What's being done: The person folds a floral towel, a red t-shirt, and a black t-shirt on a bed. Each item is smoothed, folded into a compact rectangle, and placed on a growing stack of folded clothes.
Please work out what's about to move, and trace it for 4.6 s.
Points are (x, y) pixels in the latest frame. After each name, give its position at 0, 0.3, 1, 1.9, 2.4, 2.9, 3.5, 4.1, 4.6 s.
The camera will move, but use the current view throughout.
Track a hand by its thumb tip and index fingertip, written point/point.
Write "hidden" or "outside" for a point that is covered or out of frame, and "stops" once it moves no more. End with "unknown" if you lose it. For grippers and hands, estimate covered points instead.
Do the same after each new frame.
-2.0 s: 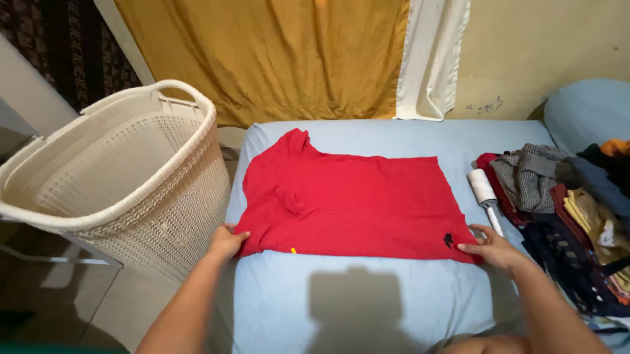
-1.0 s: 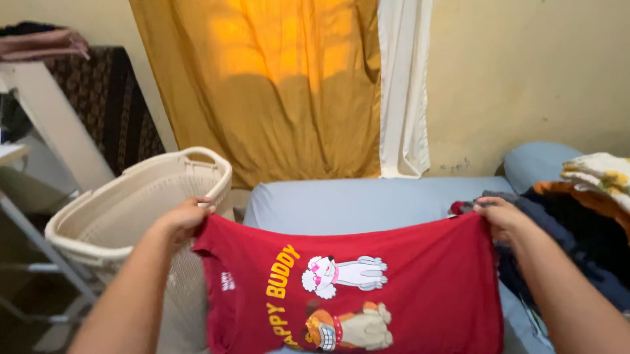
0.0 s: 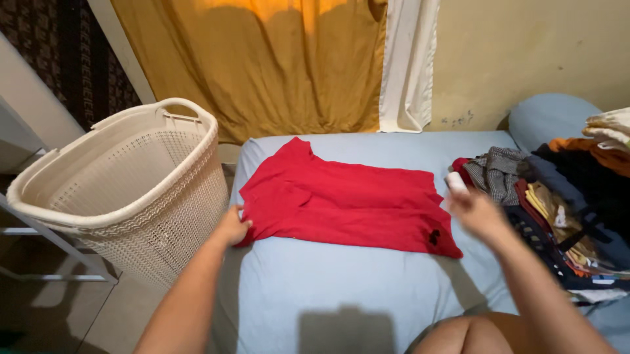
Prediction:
left hand: (250, 223)/(240, 208) (266, 216)/(259, 200) (283, 223)/(277, 204) (283, 225)/(281, 211) (289, 227)/(286, 210) (287, 230)/(282, 215) (277, 237)/(278, 224) (271, 240)/(273, 237) (277, 224)/(276, 217)
right hand: (449, 200)/(456, 197) (474, 163)/(466, 140) (465, 172)/(452, 137) (349, 217)/(356, 198) (373, 217)/(378, 200) (392, 225)/(393, 207) (400, 243)/(388, 220) (431, 241)/(424, 226) (405, 228)/(404, 224)

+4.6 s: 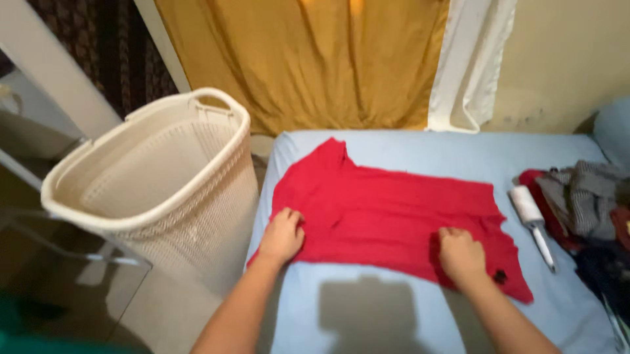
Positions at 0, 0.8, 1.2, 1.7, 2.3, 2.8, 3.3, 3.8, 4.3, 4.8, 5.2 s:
red t-shirt with cartoon dog print: (386, 218) (386, 218) (386, 218) (386, 223) (381, 217) (384, 210) (385, 219) (383, 260) (382, 249) (405, 92) (379, 196)
left hand: (301, 228)/(300, 220) (317, 219)/(314, 201) (275, 247)/(266, 228) (266, 268)/(258, 266) (259, 238)/(256, 237) (272, 248)/(263, 246) (256, 234)/(259, 232) (258, 275)/(251, 279) (246, 252)/(252, 251) (197, 46)/(184, 35) (240, 204)/(230, 187)
right hand: (447, 243)/(446, 238) (426, 229)/(434, 210) (469, 265)/(476, 242) (507, 273)/(524, 277) (474, 263)/(478, 236) (488, 264)/(495, 253) (496, 271)/(512, 258) (511, 287)/(523, 265) (527, 281)/(526, 258) (627, 85)/outside (527, 208)/(525, 197)

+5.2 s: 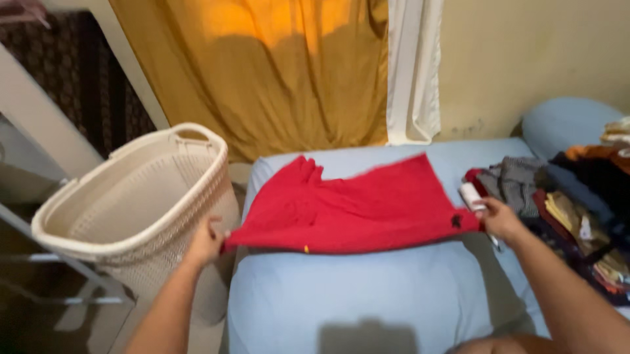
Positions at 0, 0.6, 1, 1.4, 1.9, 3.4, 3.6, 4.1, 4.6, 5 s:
red t-shirt with cartoon dog print: (349, 213) (355, 242) (355, 240) (355, 240) (355, 240) (361, 242) stops
left hand: (228, 233)/(218, 218) (241, 297)/(231, 277) (277, 269)/(279, 253) (293, 277)/(289, 255) (275, 261)/(261, 245) (288, 279)/(291, 261) (278, 254)/(277, 243) (278, 270)/(274, 270) (282, 260)/(275, 263) (268, 245)/(265, 240)
right hand: (470, 210)/(468, 202) (466, 258)/(479, 246) (428, 247)/(426, 233) (443, 251)/(460, 236) (437, 243)/(437, 223) (311, 278)/(317, 274) (311, 274)/(320, 267) (318, 270)/(316, 263) (323, 261)/(332, 271) (346, 246)/(348, 253)

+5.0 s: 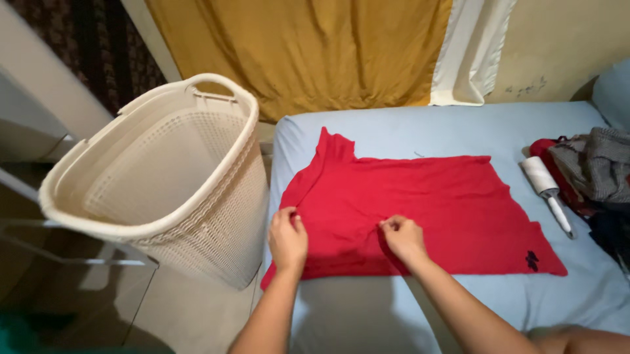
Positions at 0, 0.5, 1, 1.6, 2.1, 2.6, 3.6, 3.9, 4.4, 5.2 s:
red t-shirt with cartoon dog print: (408, 216) (396, 217) (396, 217) (396, 217) (392, 227) (394, 237) (405, 241) (412, 243) (410, 241) (396, 242)
left hand: (296, 219)/(292, 213) (329, 211)/(324, 192) (326, 185)/(316, 166) (298, 175)/(275, 164) (285, 165)/(273, 159) (291, 239)/(279, 225) (299, 233)/(285, 231) (301, 231)/(292, 229) (298, 228)/(285, 233) (274, 208)/(275, 214)
right hand: (384, 221)/(385, 229) (445, 191)/(456, 173) (450, 178)/(458, 162) (437, 176)/(437, 159) (465, 176)/(460, 170) (499, 236)/(494, 223) (392, 227)/(389, 221) (349, 217)/(355, 218) (339, 219)/(335, 208) (435, 214)/(441, 204)

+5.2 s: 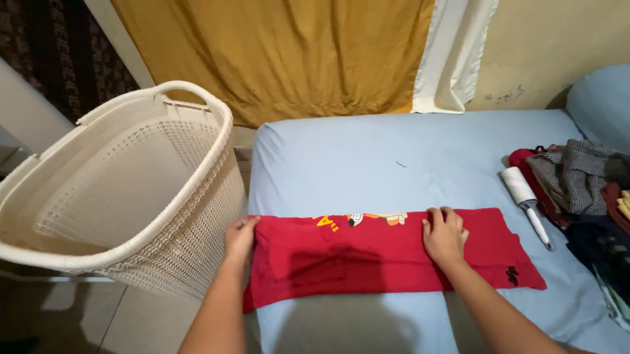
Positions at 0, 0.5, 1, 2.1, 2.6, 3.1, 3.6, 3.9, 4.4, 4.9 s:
red t-shirt with cartoon dog print: (386, 253) (389, 253) (387, 255) (378, 256) (375, 257) (381, 254) (381, 254) (378, 257) (380, 252) (403, 259)
left hand: (258, 217)/(259, 223) (254, 219)/(250, 221) (333, 255)/(327, 230) (367, 244)/(342, 218) (367, 244)/(339, 219) (368, 244)/(341, 218) (367, 246)/(345, 220) (389, 266)/(389, 246) (387, 277)/(396, 268) (398, 267)/(386, 268)
right hand: (425, 222)/(432, 211) (425, 222)/(432, 208) (432, 237)/(442, 213) (480, 213)/(484, 216) (494, 212)/(497, 218) (468, 228)/(488, 210) (470, 234)/(489, 216) (504, 245)/(514, 242) (509, 254)/(511, 250) (476, 239)/(493, 221)

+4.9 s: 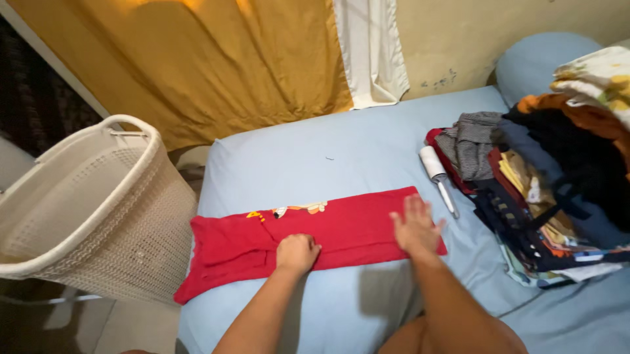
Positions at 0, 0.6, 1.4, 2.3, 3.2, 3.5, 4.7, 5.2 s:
red t-shirt with cartoon dog print: (315, 237) (315, 237) (271, 235) (277, 242) (274, 243) (274, 243) (256, 241) (285, 240)
left hand: (319, 246)/(311, 248) (358, 225)/(351, 203) (278, 211)/(309, 209) (299, 236)/(284, 223) (328, 229)/(321, 209) (304, 235)/(291, 215) (225, 232)/(207, 214) (245, 247)/(238, 237)
right hand: (393, 213)/(410, 195) (393, 204)/(408, 187) (320, 209)/(322, 201) (361, 221)/(365, 214) (341, 228)/(344, 207) (341, 232)/(356, 225) (253, 237)/(275, 211) (296, 217)/(317, 199)

